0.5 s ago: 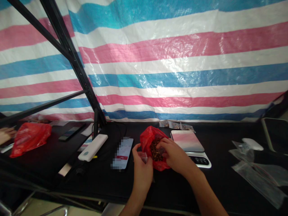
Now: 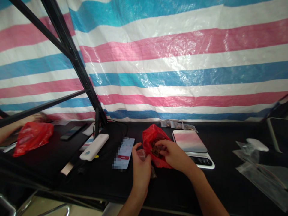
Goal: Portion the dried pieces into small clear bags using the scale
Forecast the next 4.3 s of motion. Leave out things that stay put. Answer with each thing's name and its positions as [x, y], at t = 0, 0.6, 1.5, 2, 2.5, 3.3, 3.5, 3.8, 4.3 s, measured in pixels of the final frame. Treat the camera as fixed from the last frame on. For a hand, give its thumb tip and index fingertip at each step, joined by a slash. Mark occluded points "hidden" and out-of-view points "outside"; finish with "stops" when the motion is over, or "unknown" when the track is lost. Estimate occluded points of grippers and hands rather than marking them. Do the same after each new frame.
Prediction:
small clear bag of dried pieces: [143, 157] [149, 156] [159, 171] [154, 191] [154, 193] [136, 164] [138, 161] [144, 154] [164, 150]
small clear scoop cup: [157, 151] [150, 150] [158, 148] stops
left hand: [150, 153]/[140, 143] [151, 155]/[142, 139] [157, 166]/[155, 151] [152, 184]/[149, 169] [154, 184]/[153, 173] [138, 161]/[129, 147] [142, 159]/[132, 144] [147, 150]/[136, 137] [163, 143]/[162, 141]
right hand: [163, 153]/[154, 147] [157, 153]/[146, 153] [161, 145]/[154, 142] [140, 157]/[138, 158] [139, 161]/[138, 161] [143, 146]/[140, 149] [142, 154]/[137, 158] [150, 150]/[144, 150] [169, 138]/[166, 137]

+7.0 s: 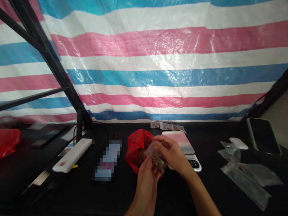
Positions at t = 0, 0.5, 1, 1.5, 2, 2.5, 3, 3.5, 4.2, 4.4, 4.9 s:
small clear bag of dried pieces: [157, 158] [156, 166] [156, 165] [158, 165] [155, 159] [165, 141] [176, 141] stops
left hand: [154, 152]/[157, 152] [157, 163]/[157, 158] [152, 162]/[157, 158] [152, 161]/[160, 156] [157, 155]/[158, 152] [152, 156]/[149, 147] [164, 168]/[168, 163] [168, 171]/[169, 157] [169, 168]/[173, 158] [168, 167]/[172, 158] [167, 170]/[174, 159]
right hand: [155, 142]/[152, 139] [150, 150]/[146, 146] [150, 149]/[146, 146] [152, 149]/[149, 147] [153, 147]/[152, 144] [174, 134]/[175, 135] [191, 137]/[188, 134] [197, 137]/[193, 133] [192, 136]/[188, 132] [193, 136]/[189, 132] [194, 137]/[190, 133]

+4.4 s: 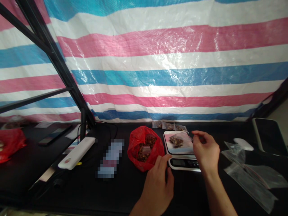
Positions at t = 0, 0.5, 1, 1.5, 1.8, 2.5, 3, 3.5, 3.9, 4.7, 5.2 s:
small clear bag of dried pieces: [178, 140] [178, 140] [178, 140] [178, 140] [178, 140] [176, 140] [139, 152] [136, 161] [134, 153] [142, 149] [142, 148]
small clear scoop cup: [146, 151] [146, 151] [146, 151] [146, 151] [146, 151] [146, 151] [145, 151] [144, 151] [146, 150] [150, 143] [142, 144]
left hand: [170, 166]/[174, 157] [169, 169]/[176, 158] [169, 172]/[175, 160] [163, 173]/[170, 162] [164, 174]/[170, 162] [164, 170]/[170, 161] [145, 155]/[137, 144] [136, 162]/[135, 163] [137, 156]/[136, 154] [143, 148]/[144, 147] [145, 146]/[145, 144]
right hand: [195, 136]/[192, 132] [197, 137]/[193, 133] [198, 139]/[194, 135] [194, 137]/[192, 135] [193, 137]/[193, 137] [186, 134]/[185, 135] [139, 157]/[140, 162] [147, 151]/[141, 147] [151, 154]/[142, 151] [152, 145]/[146, 138] [151, 145]/[138, 143]

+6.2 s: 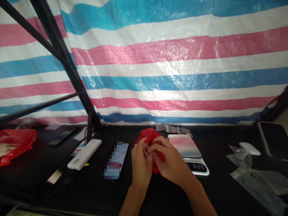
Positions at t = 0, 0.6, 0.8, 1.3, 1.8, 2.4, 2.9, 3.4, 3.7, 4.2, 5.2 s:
small clear bag of dried pieces: [147, 152] [176, 139] [190, 146] [185, 145] stops
left hand: [148, 151]/[146, 139] [159, 151]/[155, 137] [156, 152]/[156, 141] [148, 152]/[151, 143] [151, 151]/[155, 146] [152, 153]/[156, 148] [150, 153]/[153, 147] [154, 154]/[158, 149] [157, 153]/[163, 150] [157, 153]/[162, 149] [158, 156]/[165, 153]
right hand: [155, 153]/[148, 155] [186, 136]/[184, 134] [194, 134]/[192, 134] [198, 135]/[194, 131] [205, 139]/[200, 136] [200, 140]/[195, 137] [196, 139]/[192, 137] [197, 140]/[194, 138] [198, 141]/[194, 139] stops

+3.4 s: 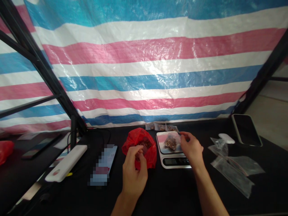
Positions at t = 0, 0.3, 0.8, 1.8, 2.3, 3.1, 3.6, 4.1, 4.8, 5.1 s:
small clear bag of dried pieces: [172, 141] [172, 141] [172, 142] [172, 142] [172, 142] [165, 140] [139, 154] [145, 153] [148, 155] [148, 156]
left hand: [140, 154]/[144, 148] [143, 152]/[148, 149] [142, 153]/[148, 148] [144, 156]/[150, 152] [139, 156]/[144, 153] [144, 155]/[148, 151] [142, 145]/[144, 148] [145, 147]/[147, 147] stops
right hand: [182, 136]/[180, 134] [183, 136]/[180, 134] [184, 136]/[180, 135] [184, 137]/[181, 135] [181, 136]/[180, 134] [170, 133]/[168, 134] [145, 144]/[146, 136] [150, 144]/[153, 133] [148, 145]/[147, 134] [152, 145]/[148, 136]

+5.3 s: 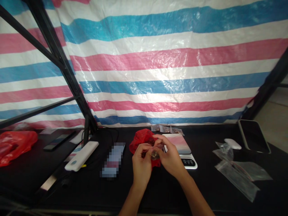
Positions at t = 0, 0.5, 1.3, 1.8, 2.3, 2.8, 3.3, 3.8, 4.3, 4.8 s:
small clear bag of dried pieces: [154, 153] [149, 152] [178, 127] [188, 131] [183, 132] stops
empty small clear bag: [224, 152] [224, 152] [224, 152] [224, 152] [224, 152] [224, 152] [206, 141] [162, 148] [147, 150] [134, 156]
left hand: [152, 147]/[153, 149] [144, 144]/[146, 148] [139, 146]/[142, 145] [141, 146]/[144, 146] [145, 148]/[149, 148] [149, 148]/[152, 147] [152, 149]/[156, 149] [155, 145]/[156, 152] [150, 156]/[140, 141] [133, 152]/[135, 149]
right hand: [155, 146]/[153, 137] [152, 143]/[151, 135] [187, 127]/[190, 127] [189, 131]/[188, 129] [183, 130]/[178, 131] [211, 148]/[213, 142] [206, 138]/[205, 136] [166, 140]/[167, 138] [151, 140]/[153, 140] [148, 143]/[147, 140]

